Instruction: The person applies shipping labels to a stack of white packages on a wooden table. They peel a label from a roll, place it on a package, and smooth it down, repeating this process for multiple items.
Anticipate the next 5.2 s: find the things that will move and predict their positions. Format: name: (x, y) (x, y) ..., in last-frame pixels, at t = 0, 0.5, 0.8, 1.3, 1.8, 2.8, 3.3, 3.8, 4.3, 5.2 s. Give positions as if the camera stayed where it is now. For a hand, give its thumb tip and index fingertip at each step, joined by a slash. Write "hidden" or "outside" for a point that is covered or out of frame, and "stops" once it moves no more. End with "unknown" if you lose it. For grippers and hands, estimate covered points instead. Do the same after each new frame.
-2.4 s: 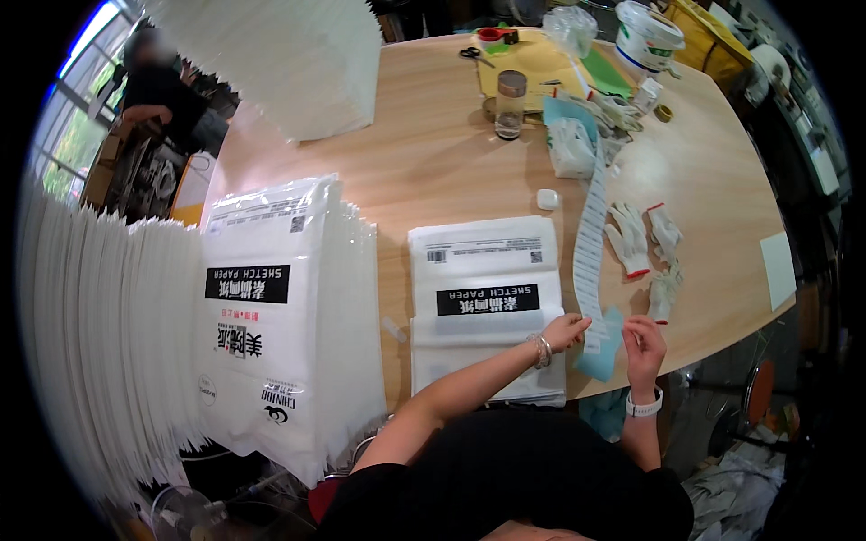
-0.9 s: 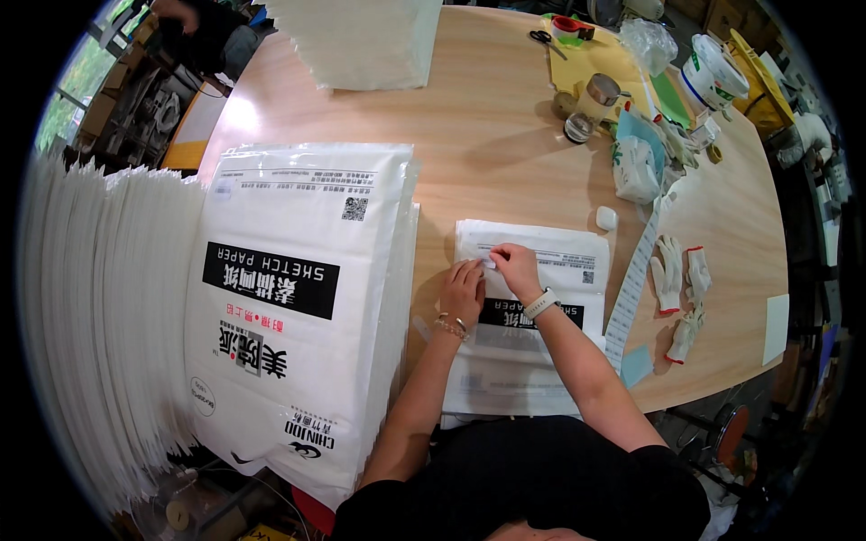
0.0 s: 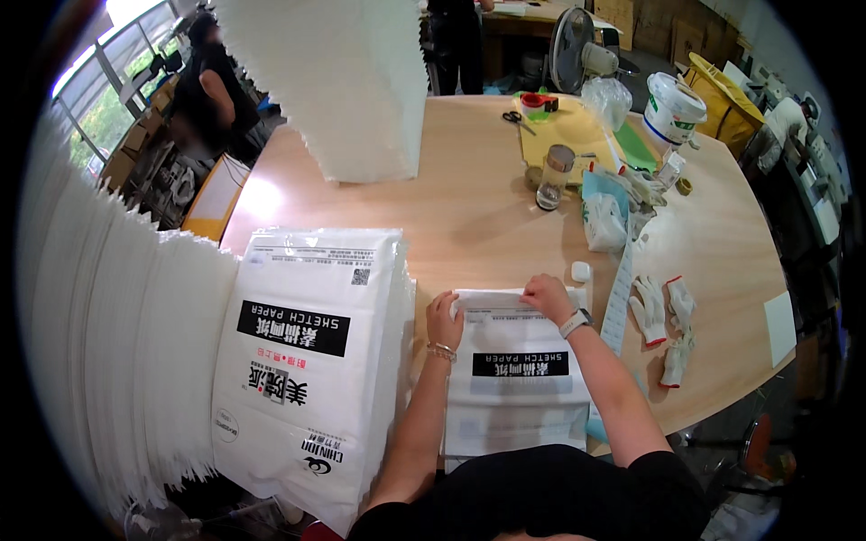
long label strip with blue backing: (621, 284) (621, 284) (621, 284) (623, 305) (617, 307) stops
white sketch paper bag: (518, 368) (519, 404) (510, 437) hidden hidden hidden hidden hidden hidden hidden
small white label: hidden hidden hidden (619, 381) (612, 365) (477, 321) (477, 319) hidden hidden hidden
left hand: (460, 311)/(455, 296) (479, 364)/(476, 362) (466, 448)/(464, 444) (603, 372)/(592, 382) (593, 376)/(588, 380) (469, 338)/(471, 333) (469, 342)/(472, 333) (485, 299)/(480, 295) (481, 336)/(477, 336) (607, 391)/(602, 394)
right hand: (522, 300)/(528, 298) (561, 356)/(561, 352) (612, 400)/(614, 405) (628, 390)/(628, 380) (618, 367)/(619, 363) (483, 315)/(484, 314) (489, 315)/(499, 292) (520, 299)/(525, 289) (618, 386)/(619, 391) (617, 406)/(621, 396)

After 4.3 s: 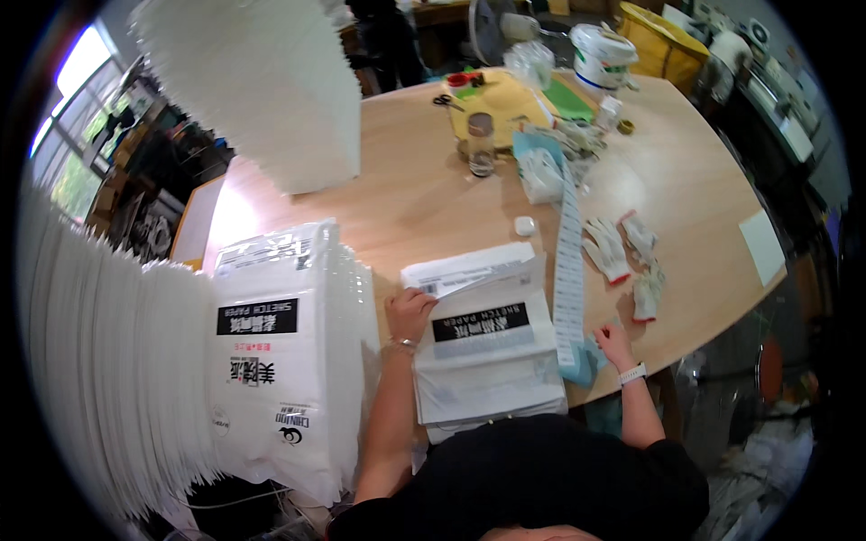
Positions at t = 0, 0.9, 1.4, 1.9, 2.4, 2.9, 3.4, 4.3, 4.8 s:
white sketch paper bag: (467, 266) (467, 266) (467, 266) (467, 266) (467, 266) (467, 266) (479, 329) (480, 354) (479, 373)
small white label: hidden hidden (546, 306) (433, 293) (434, 295) (434, 294) (435, 290) hidden hidden
left hand: (434, 305)/(430, 306) (575, 336)/(571, 340) (536, 331)/(535, 326) (427, 313)/(426, 306) (429, 312)/(430, 306) (431, 314)/(432, 304) (440, 368)/(438, 357) (457, 318)/(447, 307) (467, 394)/(465, 385)
right hand: (592, 330)/(595, 336) (587, 348)/(588, 336) (555, 309)/(555, 304) (438, 288)/(440, 287) (438, 288)/(440, 287) (435, 294)/(442, 286) (470, 269)/(475, 259) (479, 273)/(481, 266) (479, 319)/(483, 317)

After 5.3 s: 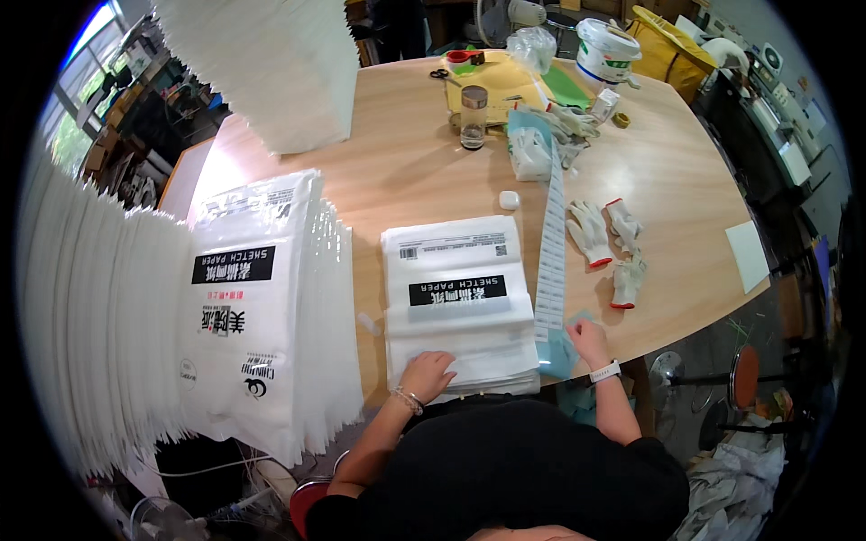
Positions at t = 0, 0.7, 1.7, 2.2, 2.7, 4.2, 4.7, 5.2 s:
long label strip with blue backing: (552, 254) (550, 236) stops
white sketch paper bag: (457, 296) (457, 296) (457, 296) (457, 296) (457, 296) (462, 359) hidden hidden
left hand: (455, 374)/(456, 356) (561, 310)/(555, 312) (411, 282)/(408, 271) (412, 282)/(409, 274) (414, 283)/(414, 271) (400, 300)/(398, 291) (519, 318)/(520, 316) (555, 302)/(546, 310)
right hand: (559, 329)/(567, 335) (576, 327)/(580, 309) (436, 252)/(438, 252) (419, 253)/(422, 252) (417, 254)/(421, 253) (481, 377)/(480, 374) (570, 323)/(570, 315) (584, 322)/(586, 318)

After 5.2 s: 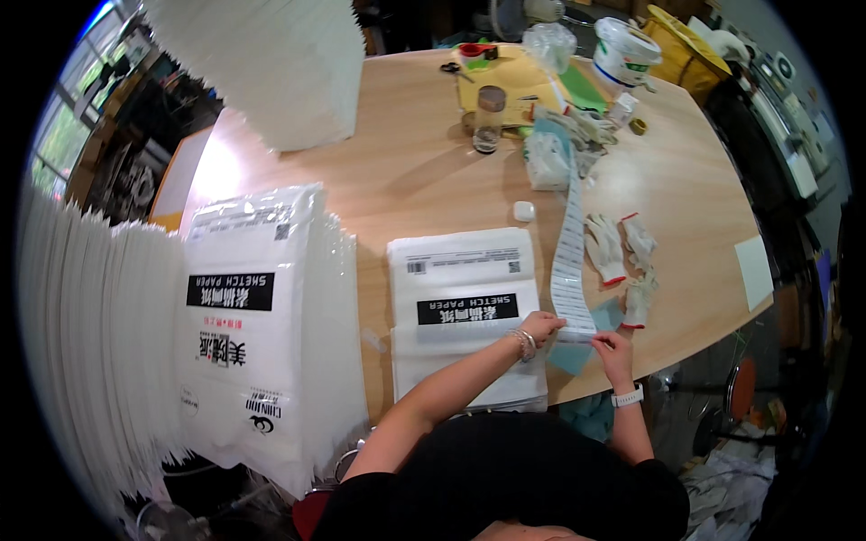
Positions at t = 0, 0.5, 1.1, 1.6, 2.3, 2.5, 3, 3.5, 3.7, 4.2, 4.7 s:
long label strip with blue backing: (568, 257) (561, 243) (561, 243) (561, 243) (561, 243) (561, 243) (561, 243) (561, 243) (571, 260) (586, 243) (566, 249)
white sketch paper bag: (467, 315) (467, 315) (467, 315) (467, 315) (467, 315) (468, 314) (461, 326) (475, 381) hidden hidden hidden
small white label: (582, 335) (459, 270) (415, 270) (414, 270) (412, 268) (412, 268) hidden hidden hidden hidden hidden
left hand: (565, 320)/(556, 327) (433, 291)/(431, 282) (416, 294)/(416, 289) (419, 294)/(418, 286) (411, 293)/(408, 281) (398, 303)/(393, 293) (391, 323)/(390, 317) (446, 331)/(446, 324) (504, 335)/(506, 326) (567, 315)/(550, 323) (573, 317)/(557, 328)
right hand: (594, 343)/(596, 339) (475, 271)/(475, 269) (428, 266)/(430, 264) (426, 265)/(428, 264) (461, 251)/(466, 233) (464, 244)/(472, 235) (469, 263)/(472, 261) (568, 343)/(570, 348) (573, 333)/(573, 330) (592, 334)/(592, 316) (600, 334)/(603, 329)

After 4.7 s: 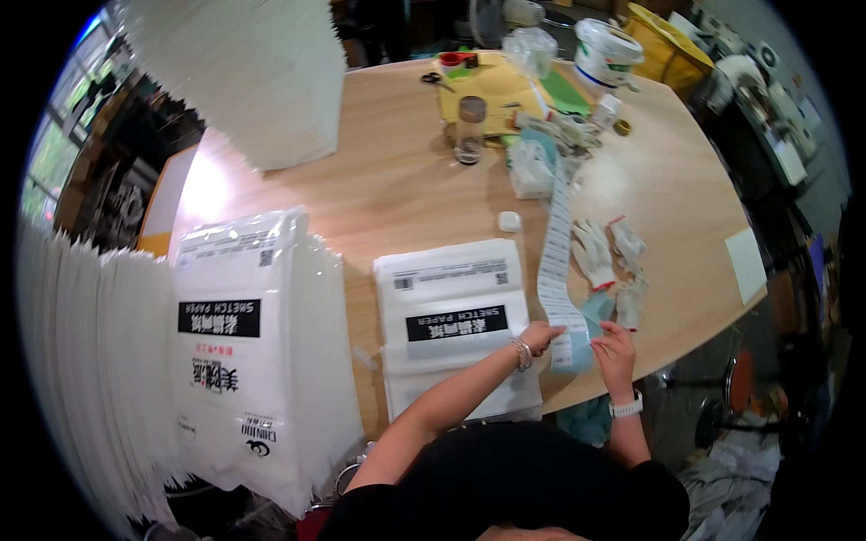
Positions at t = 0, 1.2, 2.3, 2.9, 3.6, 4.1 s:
white sketch paper bag: (457, 329) (457, 329) (458, 326) (460, 366) hidden hidden
small white label: (583, 341) (408, 283) (404, 280) hidden hidden hidden
left hand: (564, 326)/(549, 338) (408, 307)/(407, 302) (396, 315)/(393, 306) (381, 332)/(377, 324) (551, 348)/(545, 354) (561, 351)/(553, 352)
right hand: (592, 343)/(595, 338) (416, 278)/(419, 276) (454, 261)/(461, 254) (469, 344)/(473, 343) (571, 362)/(575, 351) (570, 366)/(573, 358)

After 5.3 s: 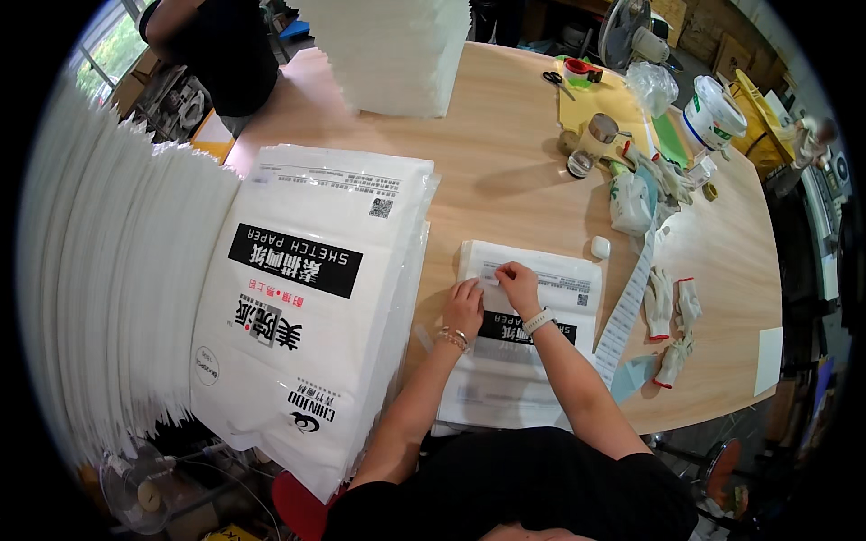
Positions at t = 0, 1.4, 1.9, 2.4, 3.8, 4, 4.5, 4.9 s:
white sketch paper bag: (521, 334) (526, 336) (522, 372) (517, 387) hidden hidden hidden hidden
small white label: hidden hidden hidden hidden (550, 308) (496, 277) (488, 275) (488, 276)
left hand: (478, 299)/(480, 291) (465, 307)/(467, 296) (459, 326)/(460, 316) (540, 365)/(541, 357) (509, 309)/(511, 298) (476, 296)/(476, 287) (478, 299)/(480, 293) (479, 302)/(484, 291)
right hand: (497, 272)/(500, 271) (539, 265)/(544, 263) (540, 326)/(540, 328) (604, 386)/(604, 388) (563, 312)/(563, 310) (506, 277)/(508, 277) (497, 272)/(500, 271) (496, 271)/(499, 271)

